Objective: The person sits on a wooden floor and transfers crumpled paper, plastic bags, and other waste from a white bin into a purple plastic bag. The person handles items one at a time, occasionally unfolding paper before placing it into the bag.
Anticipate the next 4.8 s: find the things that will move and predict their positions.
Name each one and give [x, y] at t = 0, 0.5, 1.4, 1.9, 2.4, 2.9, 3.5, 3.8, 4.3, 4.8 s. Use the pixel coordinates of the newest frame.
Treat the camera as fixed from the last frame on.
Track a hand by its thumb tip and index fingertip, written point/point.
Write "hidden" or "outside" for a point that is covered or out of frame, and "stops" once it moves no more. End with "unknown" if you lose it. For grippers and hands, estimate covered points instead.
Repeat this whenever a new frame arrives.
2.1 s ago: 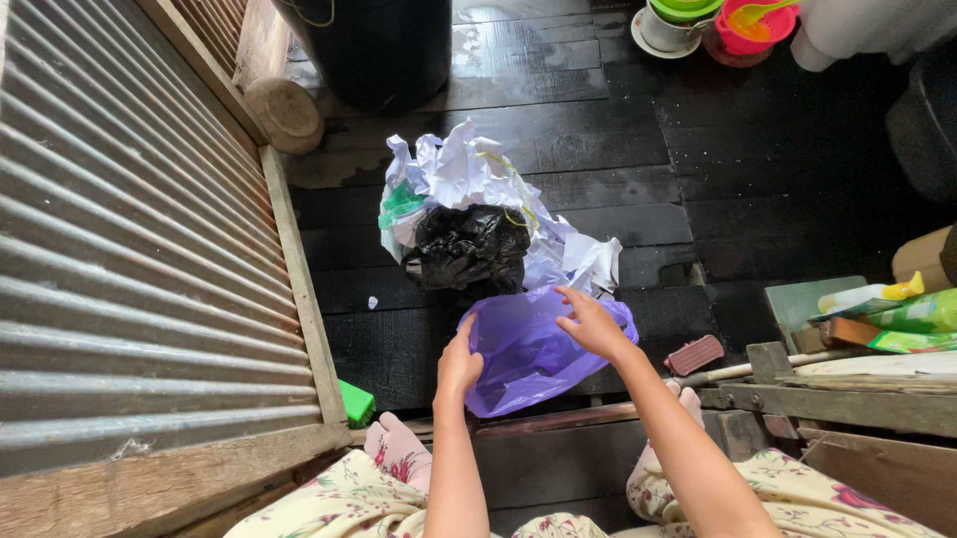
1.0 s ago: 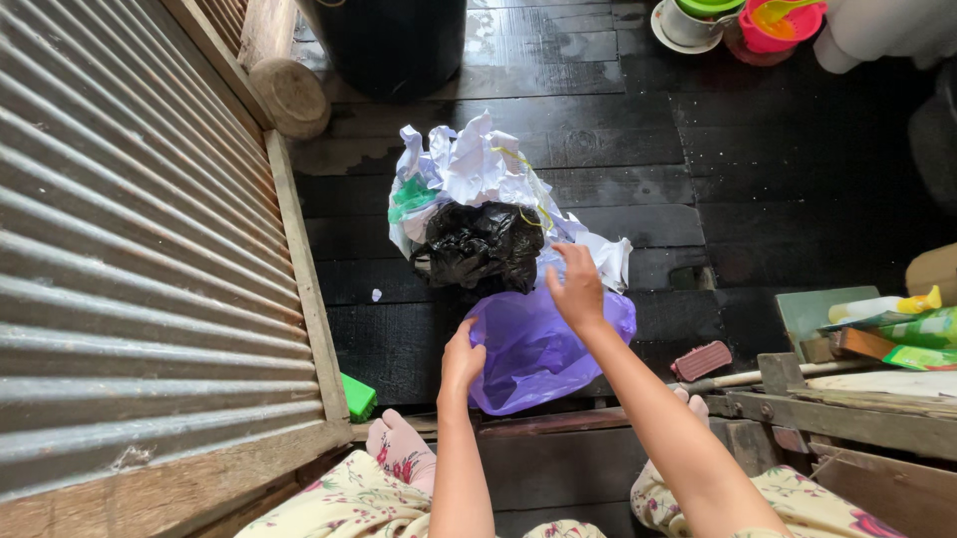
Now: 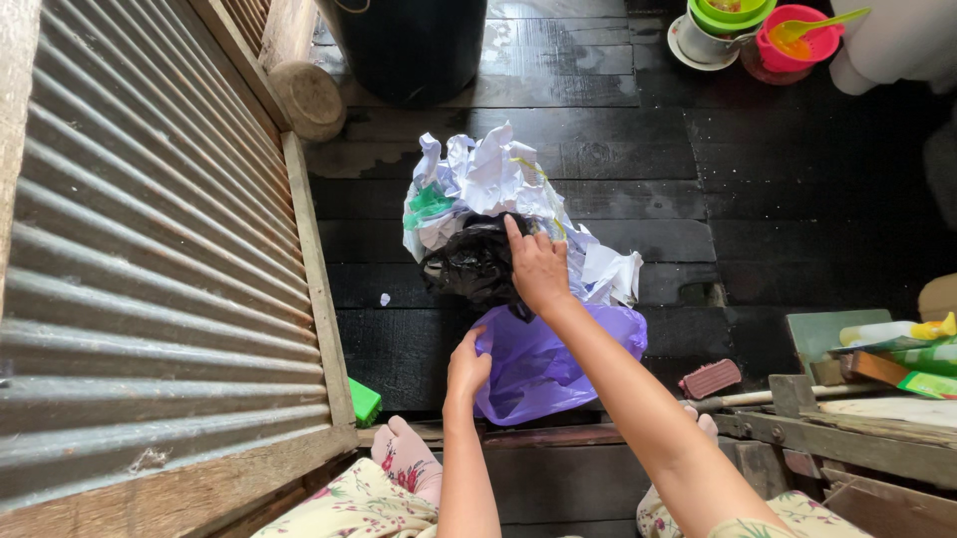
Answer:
purple plastic bag: [544, 366] [553, 379] [571, 363] [561, 361] [551, 363] [563, 364] [567, 368] [572, 361] stops
crumpled black plastic bag: [478, 266] [524, 312] [538, 377] [531, 372] stops
crumpled white paper sheet: [493, 172] [493, 172] [493, 172] [493, 172] [491, 175] [543, 203] [546, 328] [537, 359] [526, 361] [537, 376]
yellow string: [538, 185] [538, 185] [538, 185] [538, 185] [538, 185] [538, 185] [538, 185] [538, 185] [538, 185] [558, 296]
left hand: [483, 358]/[481, 328] [491, 351]/[489, 326] [488, 358]/[495, 319] [484, 354]/[486, 317] [488, 348]/[491, 313] [489, 350]/[493, 314] [491, 355]/[495, 316] [494, 352]/[496, 315] stops
right hand: [522, 266]/[510, 218] [568, 309]/[567, 284] [571, 382]/[562, 347] [530, 240]/[534, 211] [502, 213]/[500, 192] [565, 215]/[573, 209] [569, 338]/[568, 327] [565, 374]/[551, 368] [537, 374]/[532, 369] [561, 349]/[550, 343]

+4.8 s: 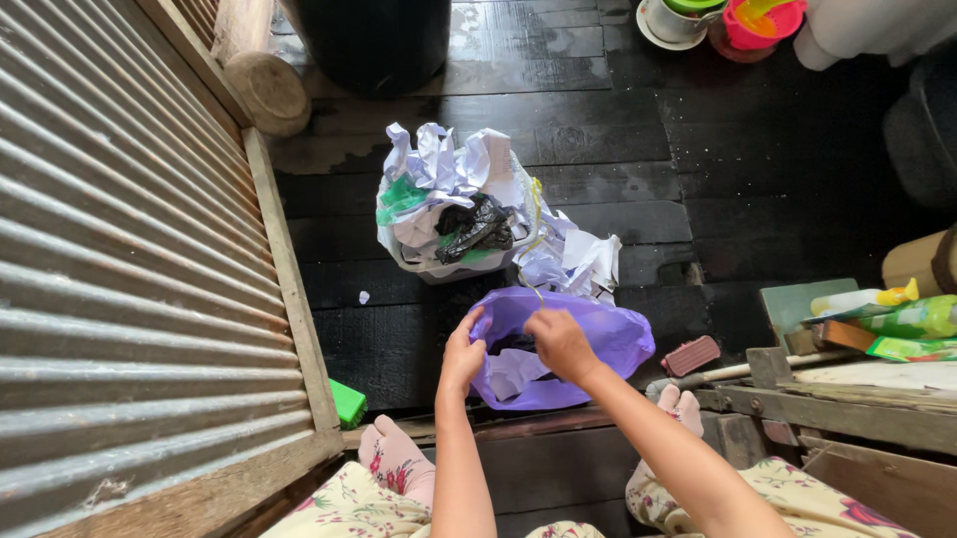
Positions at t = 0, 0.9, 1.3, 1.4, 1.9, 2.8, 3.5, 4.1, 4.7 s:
purple plastic bag: [556, 350] [547, 349] [548, 347] [549, 347] [550, 346] [555, 353] [562, 350] [535, 342] [520, 336]
yellow string: [535, 284] [542, 243] [543, 245] [549, 262] [565, 330] [514, 320] [505, 333] [499, 351] [499, 351]
left hand: [478, 345]/[482, 306] [485, 351]/[493, 312] [483, 349]/[490, 310] [483, 348]/[489, 309] [489, 349]/[493, 309] [497, 350]/[503, 309] [494, 348]/[500, 308] [453, 346]/[459, 306] [472, 342]/[474, 312]
right hand: [542, 338]/[530, 332] [535, 237]/[536, 229] [545, 239]/[548, 241] [557, 249]/[559, 256] [611, 285]/[613, 298] [533, 309]/[529, 300] [535, 337]/[532, 332] [565, 338]/[555, 325] [565, 309]/[559, 298]

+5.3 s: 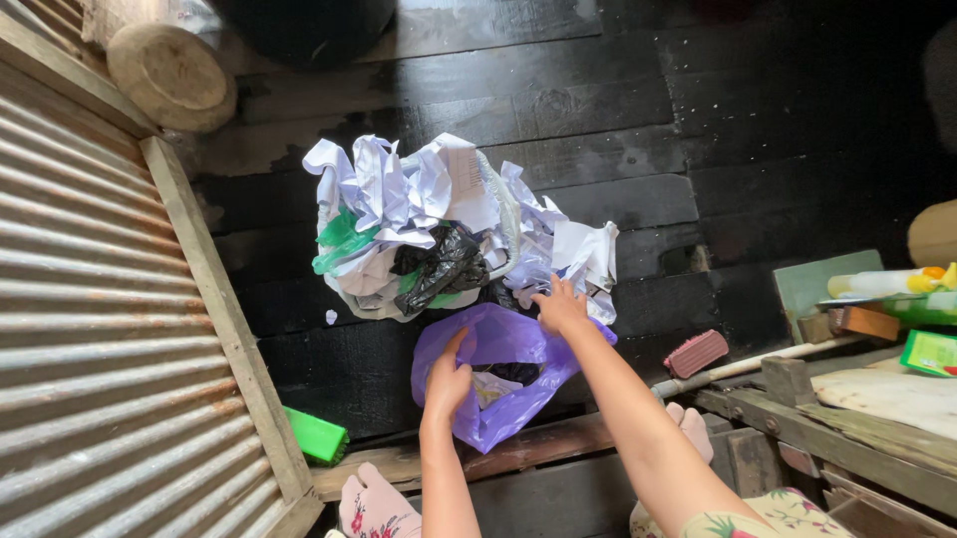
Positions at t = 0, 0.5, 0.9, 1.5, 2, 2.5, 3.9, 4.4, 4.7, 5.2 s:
purple plastic bag: [501, 369] [506, 372] [504, 375] [536, 386] [528, 382] [519, 388] [537, 383] [535, 391] stops
crumpled white paper piece: [532, 273] [541, 272] [545, 303] [509, 380] [511, 389] stops
small white paper scrap: hidden hidden hidden hidden [610, 323] [610, 323] [588, 290] [542, 395] [559, 387] [559, 387]
left hand: [462, 370]/[462, 330] [465, 372]/[467, 332] [468, 372]/[470, 329] [477, 395]/[478, 345] [448, 396]/[446, 348] [476, 395]/[479, 351] [493, 368]/[497, 326] [491, 376]/[494, 334] [486, 387]/[488, 340] [489, 389]/[492, 344]
right hand: [542, 318]/[534, 297] [555, 288]/[555, 274] [575, 326]/[572, 312] [545, 386]/[526, 376] [593, 357]/[581, 347] [594, 351]/[598, 361] [595, 316]/[586, 304] [573, 398]/[553, 394] [568, 396]/[545, 382] [618, 331]/[613, 323]

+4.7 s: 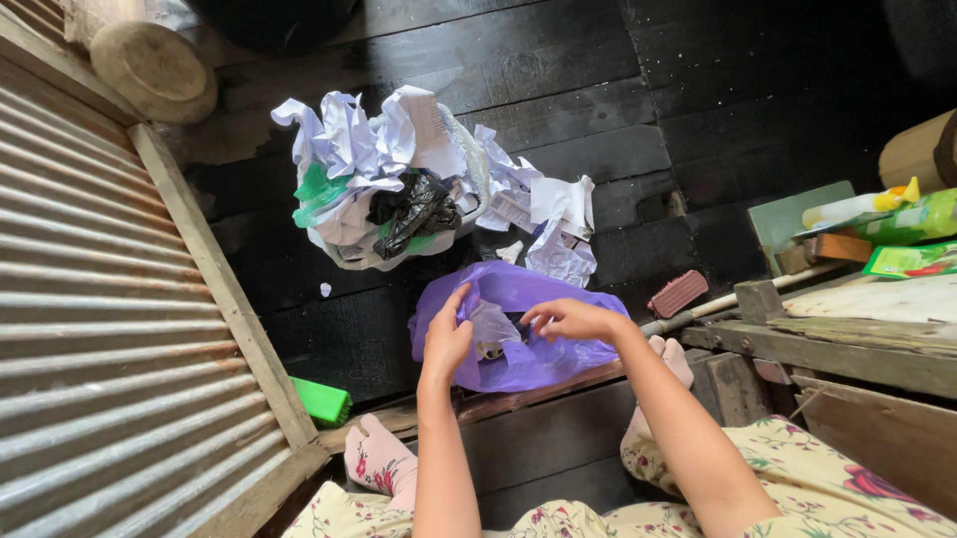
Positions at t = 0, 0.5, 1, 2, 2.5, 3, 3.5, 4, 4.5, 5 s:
purple plastic bag: [513, 332] [517, 334] [513, 331] [508, 333] [516, 335] [521, 330] [518, 326] [503, 329] [497, 324] [492, 329]
crumpled printed paper: [559, 259] [559, 259] [559, 259] [552, 251] [590, 260] [501, 329] [503, 341] [524, 331] stops
left hand: [464, 327]/[464, 285] [468, 330]/[469, 290] [464, 323]/[466, 286] [467, 325]/[470, 290] [469, 329]/[473, 291] [473, 330]/[472, 289] [467, 335]/[465, 287] [457, 334]/[456, 289] [467, 344]/[466, 308] [467, 335]/[467, 302]
right hand: [546, 334]/[525, 324] [595, 276]/[591, 271] [568, 301]/[566, 281] [575, 283]/[589, 282] [615, 258]/[621, 257] [521, 337]/[509, 323] [515, 337]/[514, 331] [549, 348]/[534, 332] [553, 295]/[557, 288] [541, 246]/[537, 248]

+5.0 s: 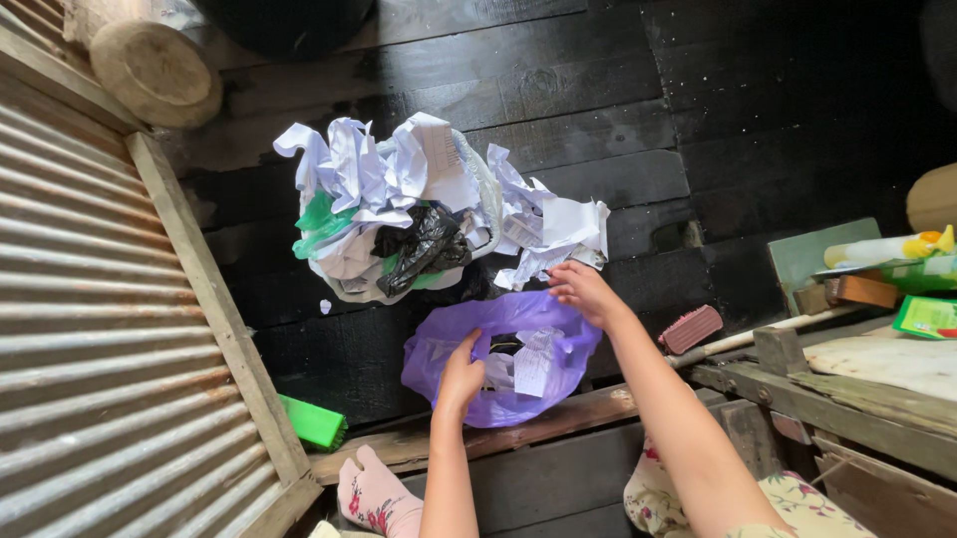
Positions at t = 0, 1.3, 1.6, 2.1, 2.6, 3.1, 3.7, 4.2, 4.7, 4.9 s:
purple plastic bag: [502, 359] [500, 356] [504, 357] [503, 364] [517, 373] [514, 371] [497, 366] [492, 359] [496, 363] [496, 371]
torn white paper strip: [531, 265] [543, 269] [564, 286] [550, 322] [499, 355] [493, 377] stops
knotted black plastic bag: [467, 284] [467, 284] [467, 284] [467, 284] [467, 284] [467, 284] [467, 284] [472, 291] [491, 283] [513, 282]
left hand: [476, 364]/[477, 328] [475, 357]/[476, 322] [478, 354]/[477, 316] [479, 361]/[478, 320] [482, 369]/[479, 324] [475, 367]/[472, 324] [461, 377]/[464, 343] [460, 373]/[462, 340] stops
right hand: [558, 272]/[553, 273] [553, 282]/[557, 269] [566, 291]/[566, 282] [557, 330]/[542, 318] [503, 366]/[501, 345] [498, 383]/[500, 359] [500, 308]/[495, 297] [486, 318]/[487, 297] [518, 289]/[521, 283] [552, 285]/[552, 277]

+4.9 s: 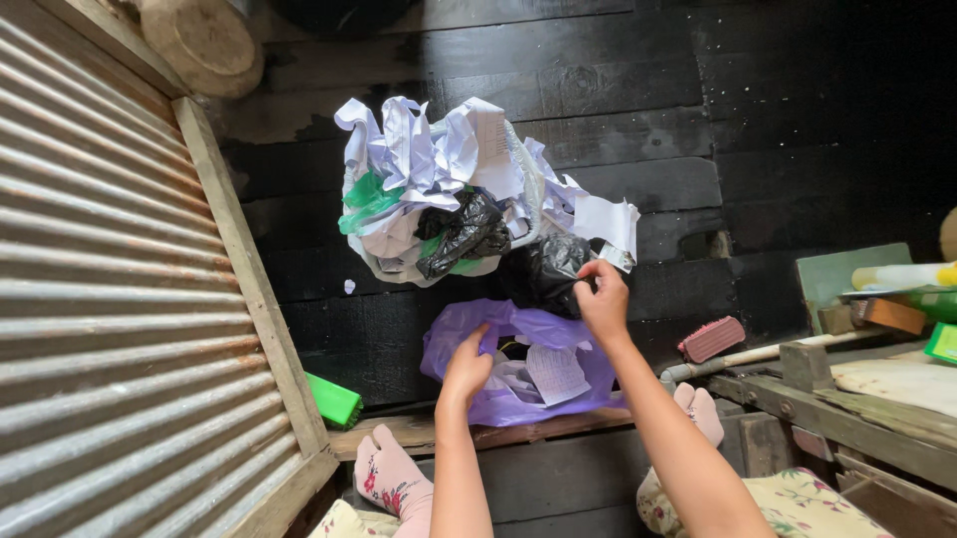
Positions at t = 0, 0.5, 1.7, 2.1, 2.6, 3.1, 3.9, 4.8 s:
purple plastic bag: [519, 363] [531, 360] [542, 363] [541, 366] [541, 355] [545, 341] [544, 333] [536, 339]
knotted black plastic bag: [547, 275] [599, 322] [554, 363] [537, 374] [534, 350] [531, 338] stops
left hand: [484, 359]/[485, 323] [494, 354]/[493, 315] [528, 356]/[527, 301] [507, 351]/[503, 303] [528, 337]/[527, 294] [486, 330]/[501, 291] [507, 323]/[518, 287] [498, 335]/[508, 297]
right hand: [582, 281]/[583, 274] [647, 328]/[634, 312] [491, 394]/[485, 380] [544, 367]/[539, 345] [525, 394]/[522, 385] [574, 311]/[576, 292] [612, 261]/[616, 246] [609, 280]/[612, 254]

